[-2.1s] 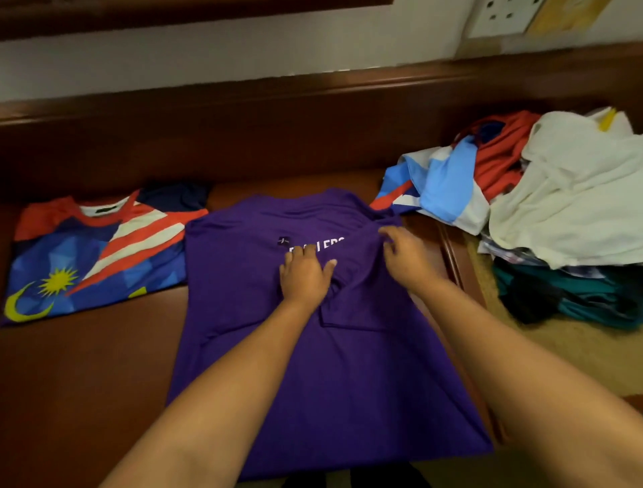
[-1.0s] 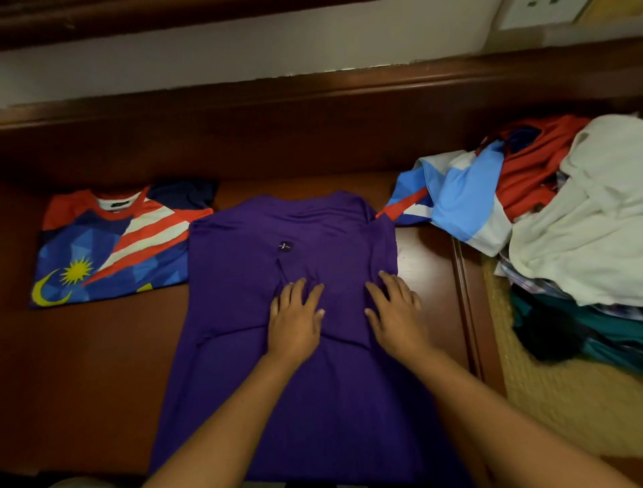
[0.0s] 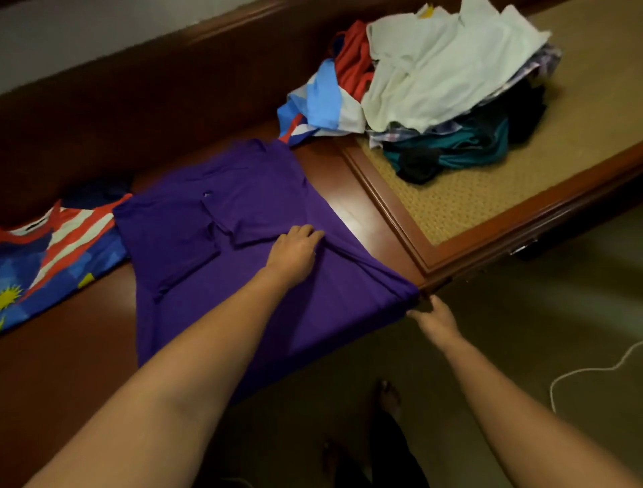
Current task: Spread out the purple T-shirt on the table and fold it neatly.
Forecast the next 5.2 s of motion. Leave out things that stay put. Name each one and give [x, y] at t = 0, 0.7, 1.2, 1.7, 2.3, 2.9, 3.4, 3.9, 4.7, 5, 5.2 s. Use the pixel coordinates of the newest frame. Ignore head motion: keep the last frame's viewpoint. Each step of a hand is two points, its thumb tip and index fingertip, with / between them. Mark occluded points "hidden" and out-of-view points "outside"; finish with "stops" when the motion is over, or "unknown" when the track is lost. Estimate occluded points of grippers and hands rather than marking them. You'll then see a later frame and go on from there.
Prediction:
purple T-shirt: [256, 262] [272, 288] [246, 281] [241, 284] [227, 290] [218, 274] [221, 272] [232, 287] [266, 262] [269, 273] [265, 265]
left hand: [311, 249]/[320, 228] [301, 223]/[298, 224] [316, 373]/[322, 367] [195, 416]/[157, 434] [167, 444]/[143, 441] [171, 436]/[165, 447] [178, 442]/[169, 424] outside/[232, 467] [230, 431]/[227, 417] [237, 444]/[227, 458] [224, 452]/[214, 466]
right hand: [406, 311]/[428, 294] [398, 368]/[393, 346] [396, 360]/[391, 352] [368, 344]/[368, 328] [325, 369]/[324, 355] [176, 295]/[166, 275] [188, 269]/[182, 267] [235, 334]/[231, 329] [233, 421]/[229, 411] [261, 423]/[257, 420] [277, 425]/[272, 416]

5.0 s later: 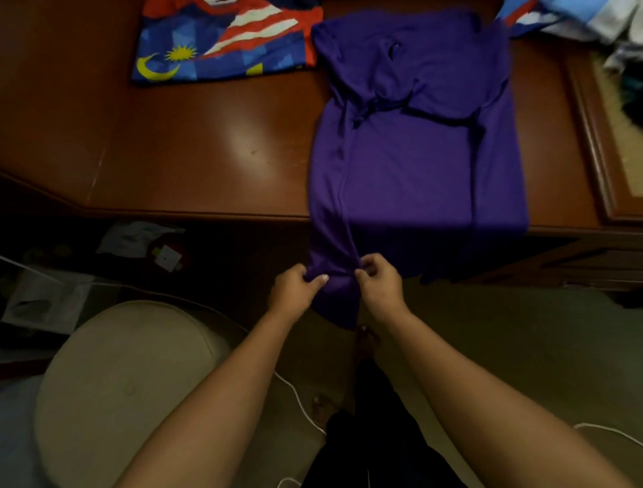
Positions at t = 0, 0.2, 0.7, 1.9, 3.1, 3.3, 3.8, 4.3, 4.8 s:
purple T-shirt: [417, 151] [413, 143] [413, 143] [409, 141] [400, 147] [402, 142] [403, 130] [413, 120] [406, 128]
left hand: [327, 276]/[312, 283] [318, 274]/[304, 280] [334, 163]/[334, 166] [316, 19]/[315, 5] [377, 47]/[365, 28] [389, 56]/[374, 41] [380, 95]/[364, 82] [357, 220]/[346, 198] [335, 252]/[321, 240]
right hand: [359, 269]/[357, 265] [375, 277]/[371, 269] [427, 163]/[421, 160] [408, 15]/[415, 1] [429, 39]/[444, 23] [425, 48]/[435, 34] [460, 72]/[463, 77] [497, 205]/[498, 192] [503, 249]/[513, 241]

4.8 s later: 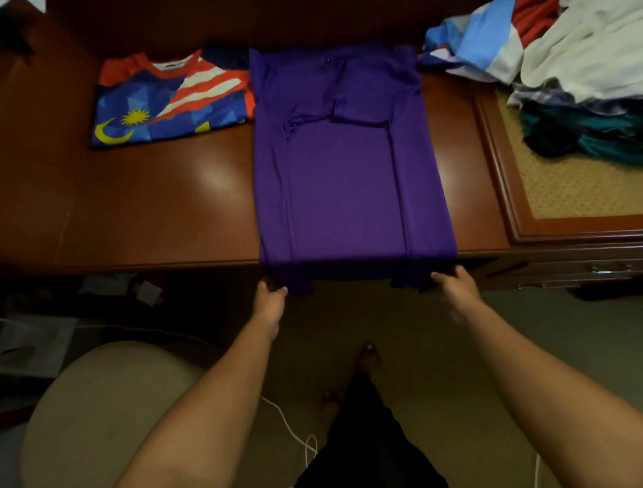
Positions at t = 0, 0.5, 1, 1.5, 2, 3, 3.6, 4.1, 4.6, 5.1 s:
purple T-shirt: [347, 166] [348, 183] [349, 203] [350, 221] [341, 195] [343, 148] [343, 145] [343, 147] [343, 170] [347, 132]
left hand: [285, 288]/[274, 277] [291, 290]/[282, 287] [281, 308]/[275, 302] [264, 317]/[262, 313] [254, 273]/[240, 251] [273, 177]/[270, 181] [279, 196]/[278, 186] [264, 237]/[250, 237] [245, 257]/[243, 255] [230, 189]/[237, 180]
right hand: [432, 273]/[444, 264] [431, 285]/[430, 277] [433, 308]/[434, 295] [444, 324]/[438, 300] [448, 258]/[466, 232] [403, 162]/[405, 165] [400, 190]/[399, 174] [427, 213]/[441, 212] [453, 243]/[457, 239] [479, 173]/[466, 167]

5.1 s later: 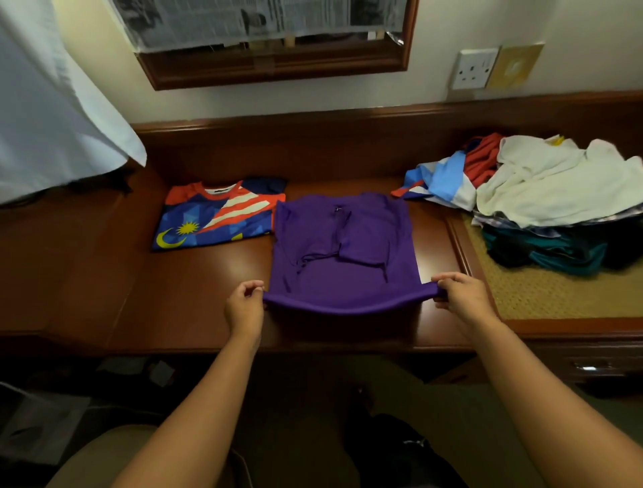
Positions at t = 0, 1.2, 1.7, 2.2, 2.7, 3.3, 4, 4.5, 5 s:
purple T-shirt: [344, 254] [342, 234] [342, 233] [341, 230] [341, 232] [344, 234] [343, 232] [341, 231] [336, 225]
left hand: [257, 291]/[263, 285] [283, 228]/[274, 225] [282, 216]/[279, 216] [300, 229]/[300, 218] [312, 223]/[305, 213] [304, 217]/[293, 204] [310, 247]/[301, 236] [349, 236]/[346, 233] [382, 219]/[380, 223]
right hand: [442, 284]/[431, 281] [395, 222]/[404, 214] [392, 210]/[392, 208] [363, 228]/[365, 214] [356, 218]/[367, 210] [373, 214]/[380, 201] [398, 244]/[411, 242] [396, 240]/[400, 220] [400, 246]/[392, 225]

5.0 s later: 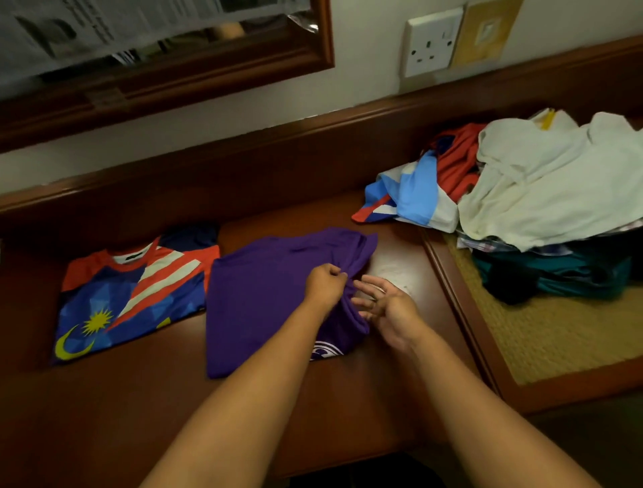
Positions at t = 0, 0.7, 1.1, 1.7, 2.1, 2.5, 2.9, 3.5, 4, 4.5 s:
purple T-shirt: [284, 297] [315, 257] [308, 312] [306, 317] [305, 316] [303, 314] [306, 313] [307, 326] [230, 327] [89, 295]
left hand: [345, 273]/[343, 277] [237, 253]/[253, 251] [222, 357]/[230, 361] [223, 378]/[220, 373] [247, 355]/[234, 331] [229, 326]/[211, 314] [241, 322]/[226, 298] [229, 326]/[221, 299] [143, 324]/[131, 292] [11, 309]/outside
right hand: [374, 317]/[359, 283] [405, 261]/[398, 263] [401, 298]/[415, 289] [405, 321]/[413, 313] [360, 314]/[376, 288] [382, 293]/[408, 270] [377, 294]/[384, 259] [381, 288]/[374, 258] [310, 267]/[301, 233] [173, 245]/[168, 216]

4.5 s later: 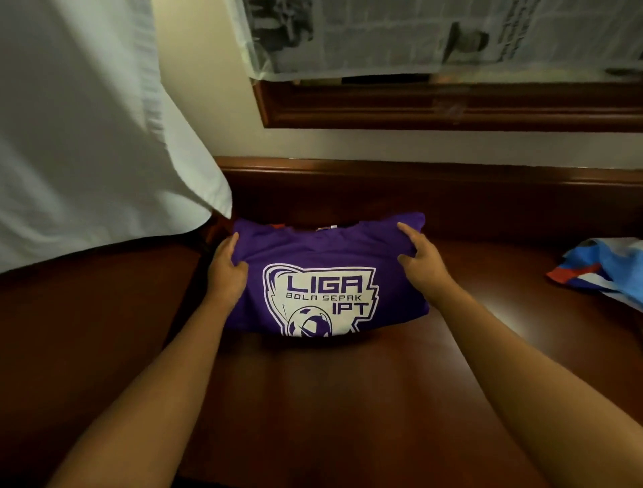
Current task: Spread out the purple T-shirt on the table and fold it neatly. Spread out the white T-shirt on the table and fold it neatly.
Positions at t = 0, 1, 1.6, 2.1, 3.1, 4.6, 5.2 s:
purple T-shirt: [327, 279] [330, 300] [330, 304] [332, 302] [315, 284] stops
left hand: [239, 264]/[234, 233] [248, 301]/[233, 287] [300, 266]/[298, 245] [297, 295]/[289, 276] [360, 337]/[350, 313] outside outside
right hand: [403, 254]/[402, 223] [384, 305]/[401, 287] [339, 264]/[351, 242] [344, 291]/[361, 270] [429, 348]/[443, 325] outside outside

